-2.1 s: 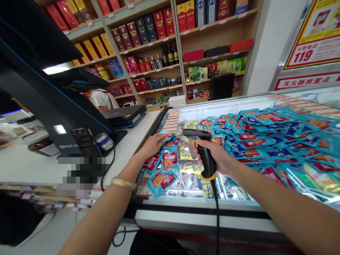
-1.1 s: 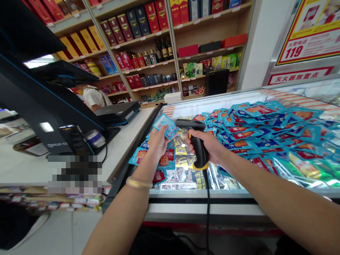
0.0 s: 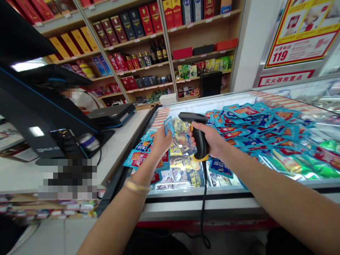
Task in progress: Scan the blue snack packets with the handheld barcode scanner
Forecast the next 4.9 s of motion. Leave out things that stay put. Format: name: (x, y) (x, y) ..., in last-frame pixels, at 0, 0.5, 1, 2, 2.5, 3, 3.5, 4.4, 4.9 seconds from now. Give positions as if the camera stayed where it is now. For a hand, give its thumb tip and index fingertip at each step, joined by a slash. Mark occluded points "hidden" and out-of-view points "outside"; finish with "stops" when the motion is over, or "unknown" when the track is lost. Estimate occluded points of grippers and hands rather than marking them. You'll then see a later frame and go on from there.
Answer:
black and yellow barcode scanner: (198, 135) (250, 130) (242, 129) (204, 141) (203, 147) (202, 149) (238, 127) (221, 135) (210, 151)
blue snack packet: (169, 127) (208, 132) hidden hidden hidden hidden hidden hidden hidden
blue snack packet: hidden hidden hidden (162, 130) (166, 130) (167, 131) (206, 120) hidden hidden
blue snack packet: (155, 177) (155, 177) (155, 177) (155, 177) (155, 177) (155, 177) (155, 177) (151, 180) (170, 133)
left hand: (173, 132)/(175, 130) (227, 142)/(215, 125) (183, 132)/(177, 120) (158, 126)/(165, 125) (162, 129)/(166, 125) (164, 129)/(166, 127) (208, 125)/(205, 118) (157, 187)/(160, 165) (164, 126)/(171, 124)
right hand: (190, 123)/(191, 130) (244, 116)/(241, 122) (234, 116)/(231, 122) (195, 129)/(195, 135) (191, 136)/(192, 143) (189, 136)/(191, 145) (230, 113)/(228, 118) (212, 123)/(212, 128) (198, 138)/(197, 145)

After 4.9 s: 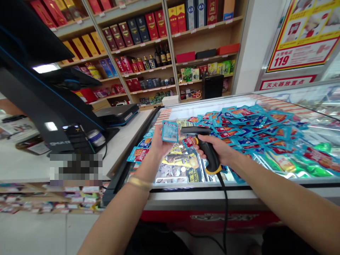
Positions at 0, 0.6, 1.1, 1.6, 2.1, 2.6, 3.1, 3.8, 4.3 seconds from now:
black and yellow barcode scanner: (206, 148) (204, 149) (205, 149) (241, 137) (236, 136) (198, 140) (201, 144) (199, 148) (207, 138)
blue snack packet: (170, 131) (170, 132) (171, 132) (202, 133) (198, 131) hidden hidden hidden hidden
blue snack packet: hidden hidden hidden hidden hidden (168, 132) (162, 125) (171, 129) (175, 127)
left hand: (165, 125)/(172, 124) (164, 125)/(172, 123) (167, 125)/(172, 125) (214, 140)/(208, 128) (188, 131)/(182, 118) (166, 134)/(163, 130) (161, 124)/(165, 126) (169, 126)/(173, 127) (175, 128)/(179, 125)
right hand: (196, 137)/(195, 142) (193, 140)/(194, 147) (193, 138)/(195, 146) (235, 124)/(232, 129) (229, 123)/(226, 128) (189, 128)/(189, 135) (192, 132)/(191, 138) (188, 136)/(191, 144) (199, 125)/(199, 133)

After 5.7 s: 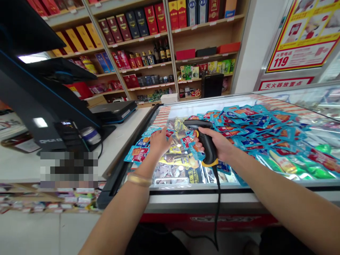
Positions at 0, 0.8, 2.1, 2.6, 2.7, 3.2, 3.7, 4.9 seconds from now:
black and yellow barcode scanner: (206, 142) (204, 148) (236, 153) (226, 163) (221, 168) (218, 175) (216, 177) (234, 151)
blue snack packet: (168, 134) (169, 127) hidden hidden hidden hidden hidden hidden
blue snack packet: (138, 154) (138, 154) (138, 154) (141, 155) (142, 155) (171, 156) (169, 158) hidden
left hand: (171, 136)/(168, 128) (163, 125)/(169, 124) (191, 151)/(188, 132) (148, 156)/(139, 144) (145, 156)/(142, 147) (164, 146)/(166, 145) (174, 152)/(171, 150) (188, 140)/(184, 128)
right hand: (196, 129)/(196, 136) (192, 135)/(195, 144) (226, 140)/(225, 145) (218, 149)/(216, 154) (213, 153)/(212, 160) (205, 162)/(207, 169) (199, 166)/(203, 172) (228, 136)/(226, 142)

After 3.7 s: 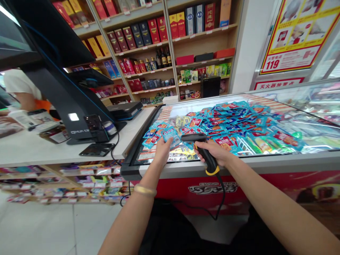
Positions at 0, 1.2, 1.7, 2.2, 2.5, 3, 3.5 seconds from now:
black and yellow barcode scanner: (205, 152) (219, 133) (191, 146) (192, 151) stops
blue snack packet: hidden hidden (157, 138) (159, 139) (152, 135) (166, 135) (167, 135)
left hand: (174, 138)/(172, 136) (186, 129)/(182, 120) (158, 140)/(154, 134) (161, 140)/(159, 134) (152, 133)/(155, 130) (164, 137)/(166, 138) (164, 138)/(167, 136)
right hand: (192, 144)/(196, 149) (214, 123)/(213, 127) (184, 137)/(183, 141) (184, 140)/(185, 146) stops

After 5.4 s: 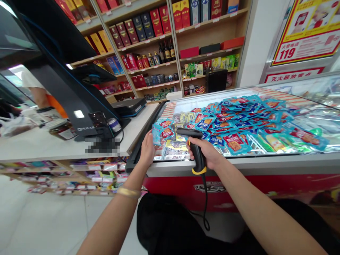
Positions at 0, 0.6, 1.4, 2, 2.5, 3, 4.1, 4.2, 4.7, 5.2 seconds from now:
black and yellow barcode scanner: (195, 149) (193, 153) (225, 132) (232, 134) (199, 145) (199, 147) (214, 138) (223, 132) (241, 131) (214, 136)
blue snack packet: hidden (160, 136) (188, 119) hidden hidden hidden hidden hidden hidden hidden
blue snack packet: hidden hidden (166, 133) (166, 133) (163, 131) hidden (178, 119) (190, 115) hidden hidden
right hand: (187, 139)/(188, 145) (182, 144)/(185, 149) (219, 121)/(218, 127) (227, 122)/(225, 126) (193, 134)/(191, 139) (191, 136)/(191, 142) (208, 126)/(207, 131) (219, 121)/(217, 126) (237, 120)/(234, 126) (210, 125)/(208, 130)

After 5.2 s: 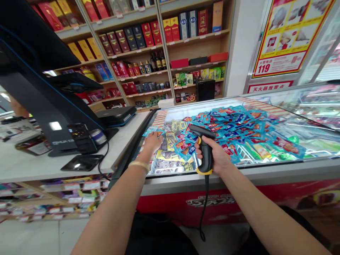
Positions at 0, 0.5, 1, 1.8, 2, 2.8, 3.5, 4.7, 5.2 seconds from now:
black and yellow barcode scanner: (205, 148) (200, 157) (199, 159) (215, 145) (231, 137) (207, 151) (205, 157) (202, 161) (203, 162)
blue snack packet: (158, 135) (163, 135) (172, 138) (180, 127) (199, 121) hidden hidden hidden hidden
blue snack packet: hidden (150, 133) (150, 133) (150, 133) (150, 133) (151, 132) (158, 142) stops
left hand: (160, 137)/(158, 134) (164, 136)/(165, 138) (173, 140)/(175, 139) (176, 130)/(178, 124) (198, 126)/(197, 119) (157, 135)/(153, 133) (158, 147)/(157, 143) (162, 147)/(164, 143) (162, 146)/(158, 143)
right hand: (201, 136)/(199, 141) (193, 146)/(193, 152) (191, 149)/(191, 154) (209, 134)/(207, 138) (227, 126)/(224, 131) (204, 138)/(202, 143) (198, 146)/(197, 151) (194, 151)/(193, 156) (194, 152)/(193, 156)

